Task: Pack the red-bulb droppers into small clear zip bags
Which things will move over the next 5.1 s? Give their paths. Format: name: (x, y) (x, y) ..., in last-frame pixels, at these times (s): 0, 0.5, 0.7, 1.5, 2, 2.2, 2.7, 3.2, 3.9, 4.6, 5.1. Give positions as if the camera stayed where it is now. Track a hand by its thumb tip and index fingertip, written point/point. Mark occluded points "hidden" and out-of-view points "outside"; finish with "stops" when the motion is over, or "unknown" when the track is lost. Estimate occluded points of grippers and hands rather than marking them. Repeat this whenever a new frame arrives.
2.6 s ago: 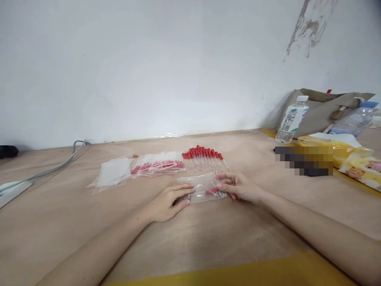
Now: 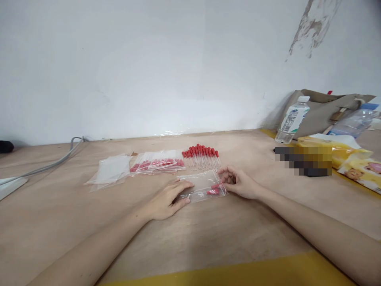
red-bulb dropper: hidden (219, 161) (219, 160) (226, 159) (231, 168) (220, 175) (207, 188) (203, 189) (203, 189) hidden hidden
red-bulb dropper: hidden hidden hidden hidden hidden hidden hidden hidden (216, 160) (233, 166) (228, 172)
right hand: (219, 186)/(219, 174) (221, 169)/(221, 165) (219, 155)/(223, 153) (223, 152)/(226, 155) (233, 164)/(236, 159) (226, 174)/(225, 171) (220, 186)/(218, 184) (221, 182)/(217, 182) (211, 155)/(214, 153) (235, 164)/(238, 158) (233, 168)/(233, 166)

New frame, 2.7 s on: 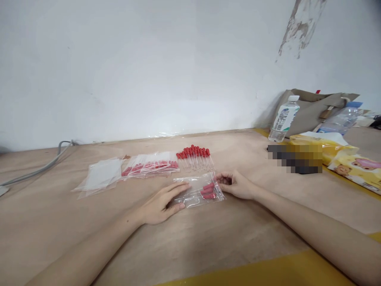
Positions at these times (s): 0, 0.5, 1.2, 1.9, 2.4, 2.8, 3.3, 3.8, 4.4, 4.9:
red-bulb dropper: hidden hidden (212, 160) (228, 166) (223, 172) (210, 185) (198, 188) stops
red-bulb dropper: hidden hidden hidden hidden hidden hidden hidden (210, 159) (212, 158) (229, 168)
right hand: (214, 187)/(212, 186) (215, 183)/(212, 183) (206, 155)/(209, 154) (229, 164)/(232, 158) (227, 168)/(228, 166) (218, 186)/(214, 183) (213, 182)/(211, 178) (208, 157)/(210, 155) (209, 155)/(210, 152) (233, 164)/(237, 155)

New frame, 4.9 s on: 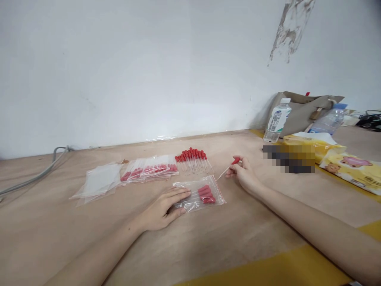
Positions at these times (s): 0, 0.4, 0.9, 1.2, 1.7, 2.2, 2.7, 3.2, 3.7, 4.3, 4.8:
clear zip bag: (199, 194) (200, 194) (201, 195) (201, 195) (201, 195) (200, 195) (206, 180) (167, 153) (158, 165) (160, 162) (160, 162)
clear zip bag: hidden hidden hidden hidden hidden hidden hidden (105, 174) (102, 176) (196, 191) (193, 205)
red-bulb dropper: (227, 169) (222, 175) (215, 181) (212, 183) (202, 188) (197, 190) hidden hidden hidden hidden hidden
right hand: (230, 166)/(234, 156) (223, 172)/(229, 164) (223, 176)/(222, 174) (218, 185)/(220, 180) (211, 184)/(212, 185) (215, 180)/(217, 183) (218, 167)/(217, 170) (170, 154)/(165, 149) (152, 171)/(151, 163) (211, 159)/(212, 156) (207, 162)/(208, 156)

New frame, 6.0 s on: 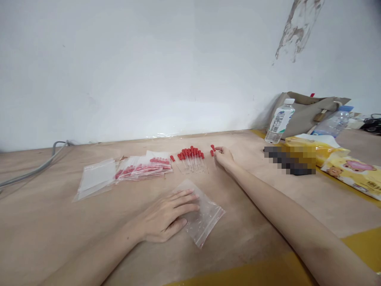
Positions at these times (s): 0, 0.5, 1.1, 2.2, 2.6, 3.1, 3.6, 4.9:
clear zip bag: (196, 211) (191, 205) (193, 202) (193, 201) (192, 197) (194, 197) (195, 197) (199, 196)
red-bulb dropper: (216, 156) (218, 155) (222, 179) (217, 186) (210, 199) (202, 201) (199, 201) (198, 203)
left hand: (184, 220)/(199, 210) (188, 216)/(197, 202) (194, 216)/(202, 199) (196, 213)/(202, 191) (197, 211)/(202, 189) (181, 214)/(191, 202) (182, 212)/(190, 195) (184, 211)/(194, 199)
right hand: (215, 153)/(215, 149) (216, 152)/(218, 145) (220, 175)/(225, 162) (223, 179)/(221, 175) (219, 201)/(217, 195) (214, 202)/(209, 200) (212, 187)/(214, 196) (209, 161)/(213, 153)

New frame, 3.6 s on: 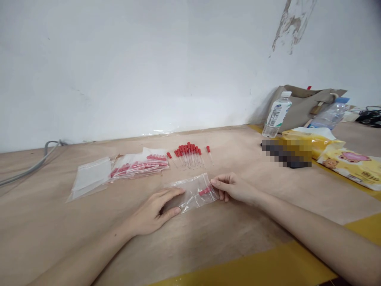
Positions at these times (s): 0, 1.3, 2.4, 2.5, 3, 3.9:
red-bulb dropper: (210, 155) (208, 156) (209, 184) (206, 188) (194, 196) (194, 196)
right hand: (209, 182)/(211, 192) (206, 157)/(210, 149) (221, 184)/(220, 181) (219, 187)/(216, 184) (214, 174)/(213, 176) (200, 154)/(201, 150)

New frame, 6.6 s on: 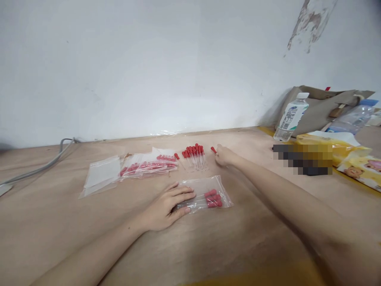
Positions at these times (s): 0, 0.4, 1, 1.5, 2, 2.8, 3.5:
red-bulb dropper: (215, 161) (234, 172) (240, 170) (231, 178) (218, 185) (203, 191) (198, 190)

